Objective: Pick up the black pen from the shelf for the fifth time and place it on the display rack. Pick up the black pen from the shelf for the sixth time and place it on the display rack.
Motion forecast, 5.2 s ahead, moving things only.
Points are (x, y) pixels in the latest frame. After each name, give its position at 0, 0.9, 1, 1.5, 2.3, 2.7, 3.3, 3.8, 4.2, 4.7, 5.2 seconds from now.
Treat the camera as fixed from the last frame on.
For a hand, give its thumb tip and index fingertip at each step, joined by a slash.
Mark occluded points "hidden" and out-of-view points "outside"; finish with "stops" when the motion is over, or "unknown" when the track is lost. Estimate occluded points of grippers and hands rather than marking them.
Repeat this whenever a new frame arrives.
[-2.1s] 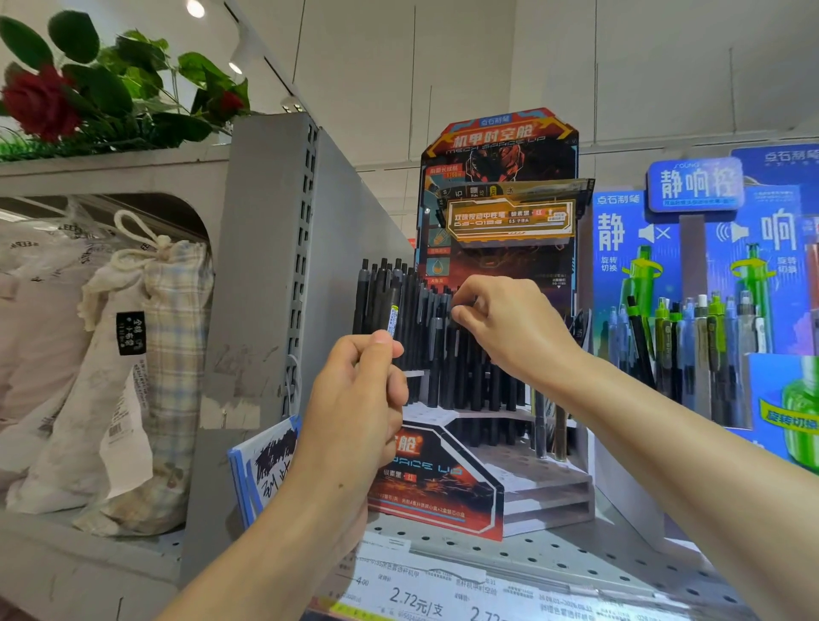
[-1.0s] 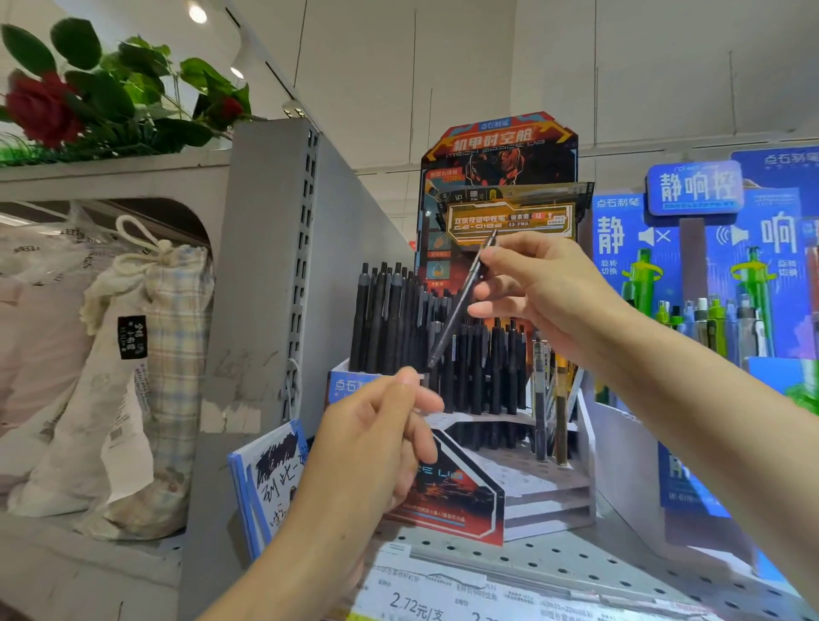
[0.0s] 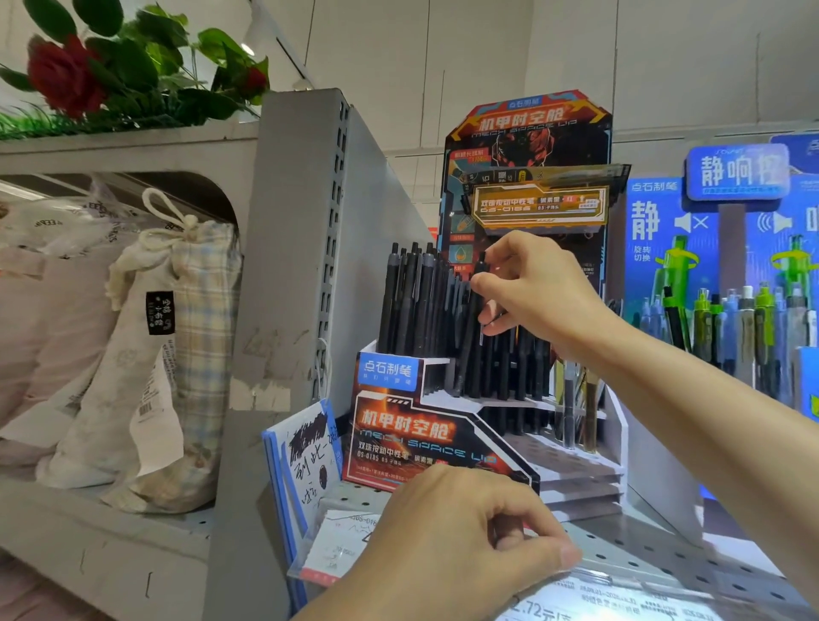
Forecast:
black pen: (468, 327) (460, 342) (461, 348) hidden hidden hidden hidden hidden hidden hidden hidden
left hand: (589, 548)/(582, 531) (580, 550)/(578, 531) (576, 548)/(574, 533) (575, 519)/(552, 543) unknown
right hand: (475, 278)/(483, 262) (459, 313)/(462, 290) (458, 320)/(463, 290) (516, 351)/(525, 310) unknown

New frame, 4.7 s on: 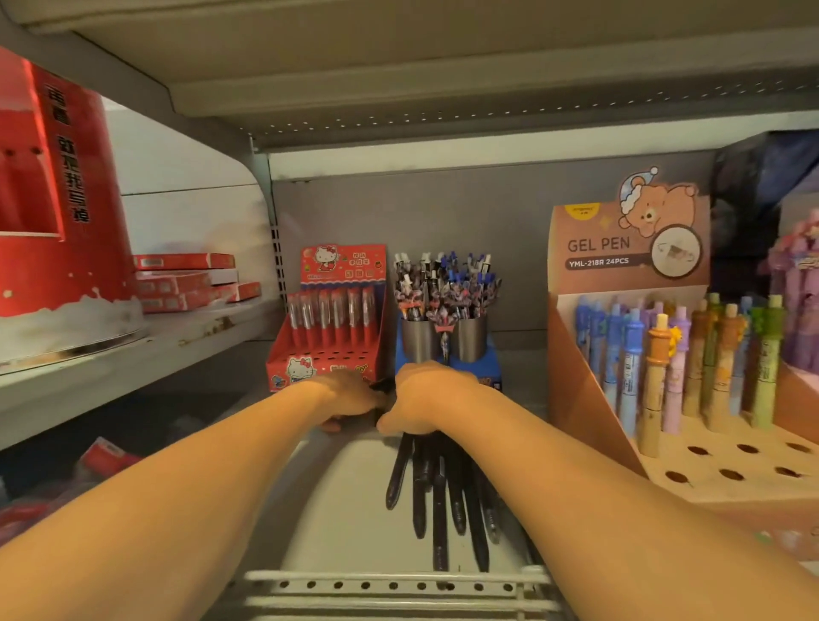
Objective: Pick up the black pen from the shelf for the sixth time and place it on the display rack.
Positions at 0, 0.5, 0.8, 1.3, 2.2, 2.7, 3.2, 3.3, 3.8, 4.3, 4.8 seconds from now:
bunch of black pens: (374, 391) (335, 416) (353, 389) (355, 400) (377, 360) (353, 361) (356, 350) (360, 350) (363, 350) (375, 348) (373, 403)
left hand: (380, 402)/(365, 418) (364, 406)/(347, 435) (366, 389)/(361, 406) (362, 404)/(367, 416) (403, 364)/(398, 388) (364, 362)/(362, 375) (369, 365)/(362, 376) (373, 365)/(363, 376) (372, 370)/(363, 378) (411, 367)/(387, 387) (391, 427)/(379, 428)
right hand: (384, 429)/(411, 417) (390, 442)/(413, 439) (374, 384)/(381, 407) (412, 409)/(440, 417) (394, 354)/(390, 372) (430, 431)/(454, 434) (437, 434)/(457, 430) (439, 434)/(456, 430) (437, 413)/(449, 416) (403, 327)/(395, 351) (450, 464)/(482, 458)

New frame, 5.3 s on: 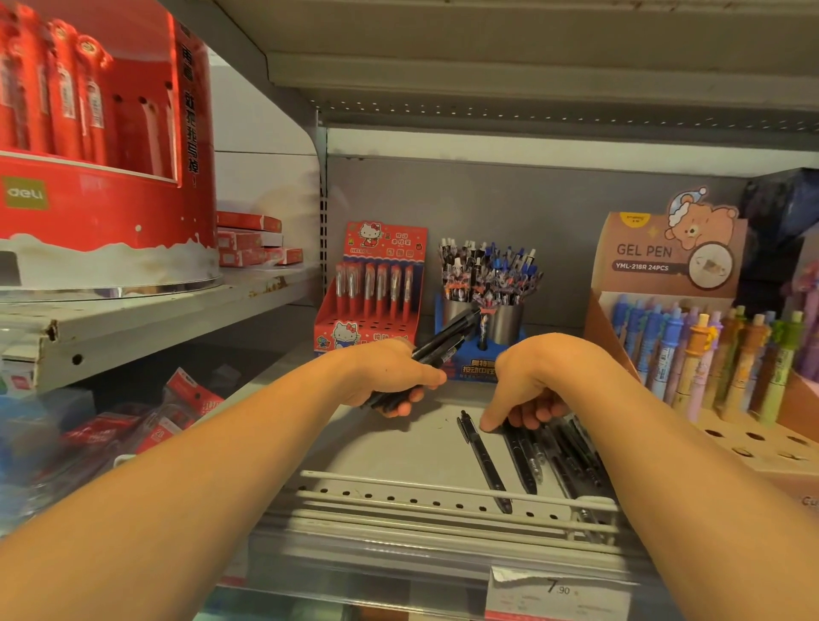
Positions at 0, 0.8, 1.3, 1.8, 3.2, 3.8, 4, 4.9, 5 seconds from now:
bunch of black pens: (425, 359) (429, 354) (433, 329) (412, 307) outside hidden hidden outside outside
black pen: (485, 462) (485, 462) (485, 462) (485, 462) hidden hidden hidden outside outside
left hand: (443, 378)/(430, 380) (445, 373)/(431, 380) (469, 348)/(439, 360) (425, 323)/(422, 337) outside unknown
right hand: (482, 422)/(518, 421) (483, 410)/(506, 418) (459, 317)/(459, 340) (445, 410)/(483, 422) outside outside outside outside outside

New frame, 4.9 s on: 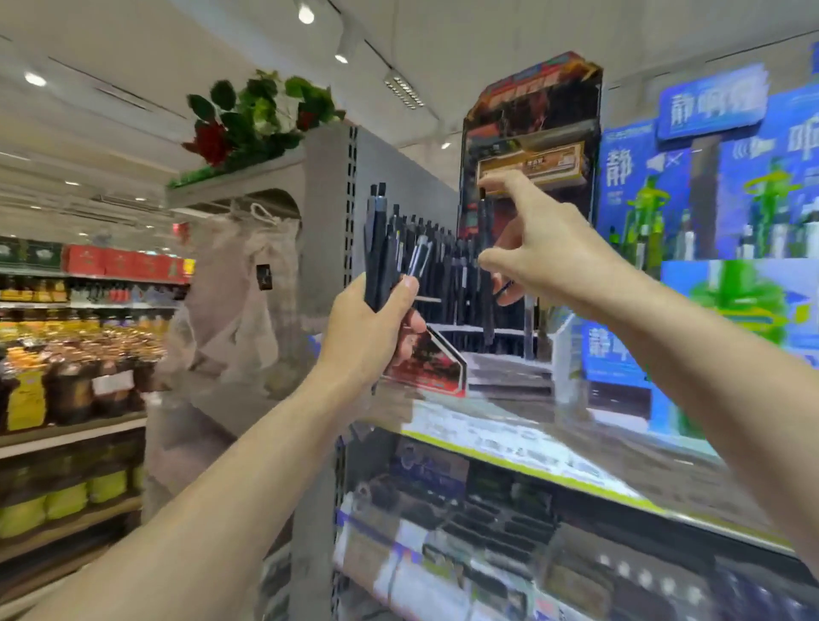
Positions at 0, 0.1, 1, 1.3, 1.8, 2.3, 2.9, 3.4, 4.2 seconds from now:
bunch of black pens: (384, 262) (374, 255) (398, 240) (396, 243) (396, 245) (393, 245) (390, 251) (374, 253) (382, 254)
black pen: (486, 266) (464, 255) (469, 259) (466, 267) (456, 269) (456, 288) hidden hidden hidden
black pen: hidden hidden hidden hidden hidden hidden (416, 270) (466, 249) (441, 283)
left hand: (407, 274)/(408, 289) (394, 265)/(395, 278) (418, 246)/(424, 254) (417, 249)/(422, 263) (415, 250)/(423, 256) (413, 252)/(422, 257) (412, 253)/(428, 279) (389, 253)/(404, 271) (399, 261)/(405, 270)
right hand: (490, 250)/(478, 183) (469, 246)/(461, 186) (472, 242)/(478, 199) (469, 251)/(475, 208) (459, 257)/(463, 211) (460, 265)/(455, 242) (434, 218)/(426, 236) (477, 212)/(475, 208) (439, 255)/(449, 264)

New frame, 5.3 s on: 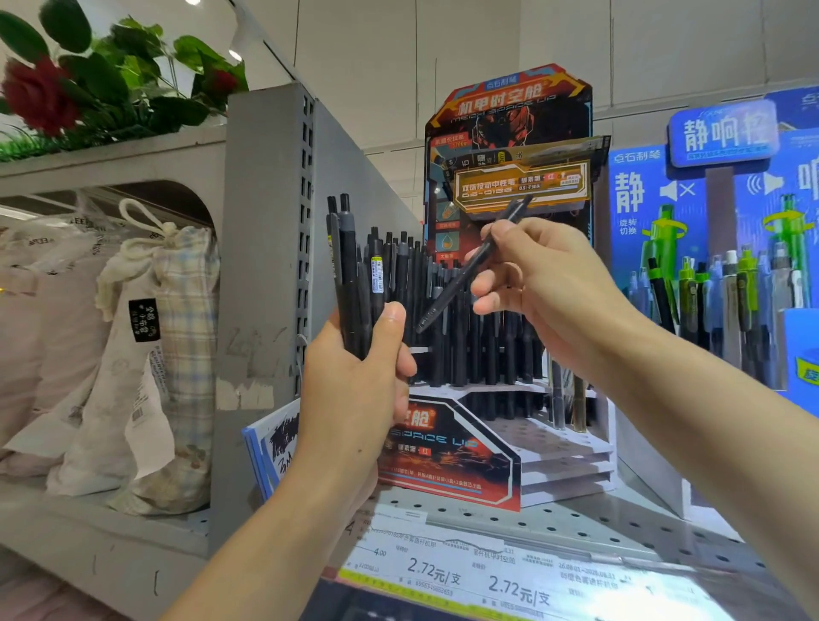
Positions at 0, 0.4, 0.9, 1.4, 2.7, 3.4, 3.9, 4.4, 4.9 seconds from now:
bunch of black pens: (361, 294) (363, 291) (378, 295) (379, 294) (378, 296) (356, 296) (356, 300) stops
black pen: (471, 266) (481, 287) (481, 308) (475, 312) hidden hidden hidden hidden hidden
black pen: hidden hidden hidden hidden (420, 315) (454, 295) (447, 310) (442, 316) (431, 334)
left hand: (394, 301)/(401, 331) (392, 290)/(397, 310) (410, 297)/(419, 337) (402, 308)/(427, 333) (401, 301)/(431, 330) (379, 308)/(392, 337) (376, 306)/(386, 322) (384, 315)/(394, 333) (379, 315)/(385, 314)
right hand: (498, 225)/(480, 242) (481, 239)/(482, 250) (483, 243)/(473, 251) (474, 251)/(465, 261) (430, 275)/(416, 295) (456, 270)/(458, 275) (446, 281)/(453, 273) (440, 291)/(449, 271) (433, 307)/(438, 326)

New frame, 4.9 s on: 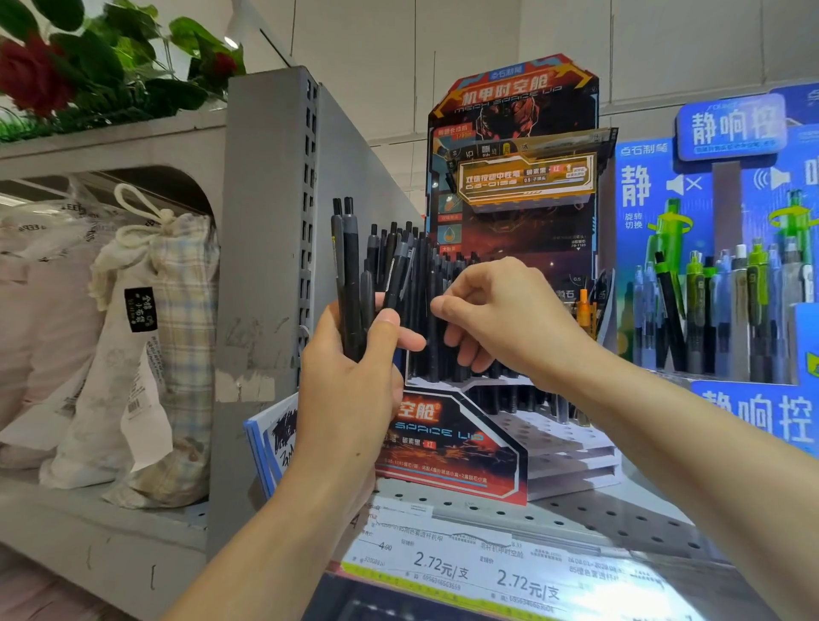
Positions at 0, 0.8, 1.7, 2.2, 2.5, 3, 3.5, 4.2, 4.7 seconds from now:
bunch of black pens: (362, 294) (374, 296) (371, 299) (374, 298) (377, 298) (378, 302) (382, 297) (387, 308) (345, 304)
black pen: hidden (424, 290) (465, 304) (460, 312) (453, 325) (456, 326) (456, 331) hidden hidden
black pen: hidden hidden hidden hidden hidden hidden hidden (451, 314) (459, 265)
left hand: (385, 306)/(391, 305) (401, 297)/(417, 314) (405, 294)/(432, 323) (404, 299)/(428, 299) (404, 301)/(419, 305) (406, 311)/(423, 307) (411, 313)/(421, 314) (426, 317)/(448, 349) (383, 313)/(400, 330)
right hand: (438, 299)/(443, 319) (435, 263)/(428, 287) (474, 252)/(473, 277) (461, 269)/(463, 292) (453, 302)/(459, 304) (455, 309)/(465, 320) (454, 308)/(472, 325) (455, 254)/(460, 274) (477, 220)/(480, 231)

